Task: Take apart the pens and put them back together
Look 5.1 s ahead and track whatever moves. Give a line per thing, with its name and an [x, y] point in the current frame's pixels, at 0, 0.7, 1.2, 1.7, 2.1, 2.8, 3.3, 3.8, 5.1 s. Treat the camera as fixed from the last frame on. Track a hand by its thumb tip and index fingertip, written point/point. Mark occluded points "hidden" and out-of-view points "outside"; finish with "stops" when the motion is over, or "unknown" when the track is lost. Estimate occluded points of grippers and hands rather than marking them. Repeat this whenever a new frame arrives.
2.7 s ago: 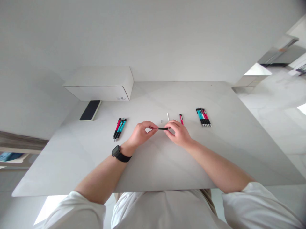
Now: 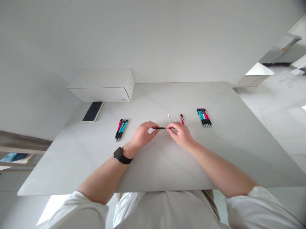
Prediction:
white ink refill: [169, 118] [169, 118] [169, 118] [169, 118] [167, 124] [166, 133] [174, 126] [173, 122] [168, 124]
right hand: [169, 129]/[167, 130] [169, 130]/[167, 131] [167, 131]/[166, 129] [172, 127]/[169, 124] [172, 131]/[171, 131] [175, 133]/[171, 130] [174, 127]/[172, 128] [171, 124]/[169, 123] [171, 125]/[171, 123]

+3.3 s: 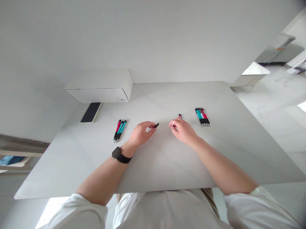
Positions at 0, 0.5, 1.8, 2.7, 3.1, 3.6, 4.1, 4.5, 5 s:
black pen grip section: [155, 126] [157, 127] [158, 127] [156, 128] [158, 132] stops
red pen barrel: [180, 116] [180, 116] [180, 116] [181, 119] [182, 119] [166, 126] [153, 122] [155, 124] [155, 124]
white ink refill: [173, 125] [171, 121] [166, 124] [165, 126] [166, 133] stops
right hand: [173, 127]/[170, 127] [170, 123]/[167, 122] [170, 125]/[169, 122] [183, 119]/[183, 116] [184, 122]/[184, 116] [172, 128]/[168, 125] [176, 121]/[173, 117] [176, 122]/[174, 122] [176, 122]/[174, 122]

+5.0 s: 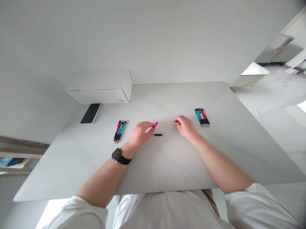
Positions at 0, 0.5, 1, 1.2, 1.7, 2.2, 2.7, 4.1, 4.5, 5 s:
black pen grip section: [158, 135] [158, 135] [158, 135] [158, 135] [158, 135] [158, 135] [154, 125] [158, 130] stops
red pen barrel: [155, 125] [159, 129] [160, 130] [160, 130] [162, 131] [176, 119] [174, 122] [167, 130] stops
white ink refill: [166, 135] [166, 135] [166, 135] [166, 135] [166, 136] [166, 137] [162, 122] hidden hidden hidden
small white pen clicker piece: [175, 122] [167, 125] [166, 127] hidden hidden hidden hidden hidden hidden hidden
left hand: [155, 129]/[156, 128] [158, 132]/[160, 130] [158, 133]/[161, 131] [158, 133]/[161, 131] [159, 134]/[162, 131] [157, 136]/[158, 135] [152, 127]/[153, 126] [157, 130]/[158, 129] [157, 130]/[157, 125] [156, 129]/[156, 130]
right hand: [176, 123]/[174, 123] [169, 125]/[169, 125] [166, 128]/[166, 128] [166, 129]/[166, 128] [164, 132]/[163, 130] [179, 117]/[178, 117] [173, 123]/[172, 122] [168, 131]/[165, 130] stops

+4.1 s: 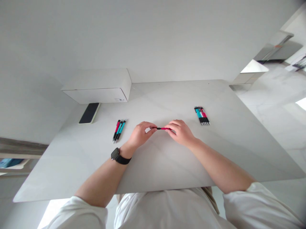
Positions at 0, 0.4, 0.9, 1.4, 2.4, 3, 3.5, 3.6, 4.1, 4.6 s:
red pen barrel: [166, 128] [165, 128] [166, 128] [166, 128] [166, 128] [165, 128] [170, 125] [169, 124] [208, 95] [207, 111]
left hand: [156, 129]/[157, 128] [156, 129]/[156, 124] [155, 128]/[155, 129] [156, 130]/[156, 126] [156, 129]/[156, 130] [155, 129]/[155, 129] [160, 136]/[161, 136] [160, 136]/[161, 136] [159, 134]/[160, 135] [159, 134]/[160, 134]
right hand: [167, 130]/[164, 129] [167, 129]/[164, 129] [168, 128]/[165, 128] [168, 128]/[165, 127] [168, 129]/[164, 128] [167, 129]/[164, 128] [165, 133]/[161, 130] [165, 132]/[161, 129] [206, 106]/[208, 101] [209, 117]/[210, 115]

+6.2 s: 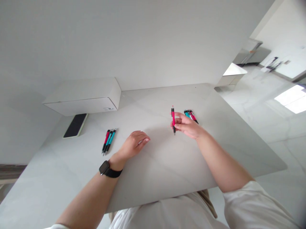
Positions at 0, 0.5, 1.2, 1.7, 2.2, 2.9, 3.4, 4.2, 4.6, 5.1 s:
black pen grip section: [174, 129] [167, 137] [172, 127] [202, 116] hidden hidden hidden hidden hidden hidden
red pen barrel: [173, 116] [167, 125] [175, 115] [203, 105] hidden hidden [193, 117] stops
teal pen with black grip: [111, 141] [111, 141] [111, 141] [111, 141] [111, 141] [111, 141] [114, 131] [144, 142] [151, 139] [153, 136]
left hand: [149, 141]/[150, 142] [148, 141]/[150, 142] [149, 141]/[150, 142] [149, 141]/[150, 142] [149, 141]/[151, 142] [146, 139]/[148, 138] [117, 132]/[114, 130] [144, 144]/[143, 143] [150, 143]/[151, 138] [147, 139]/[148, 137]
right hand: [176, 126]/[172, 114] [169, 133]/[167, 114] [175, 124]/[178, 106] [200, 111]/[204, 104] unknown

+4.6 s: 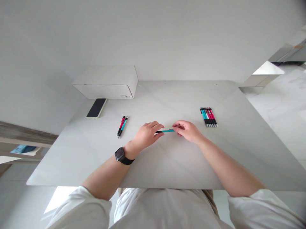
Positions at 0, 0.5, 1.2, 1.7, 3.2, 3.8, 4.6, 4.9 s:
teal pen with black grip: [165, 131] [168, 128] [168, 129] [168, 128] [167, 125] [168, 125] [170, 124] [172, 120]
left hand: [163, 134]/[165, 129] [161, 130]/[161, 128] [162, 130]/[162, 130] [161, 129]/[161, 128] [160, 128]/[161, 126] stops
right hand: [173, 129]/[173, 129] [177, 125]/[175, 127] [174, 129]/[174, 131] [175, 127]/[176, 129] [176, 127]/[176, 127] [177, 127]/[177, 127] [179, 124]/[178, 123] [184, 118]/[183, 118]

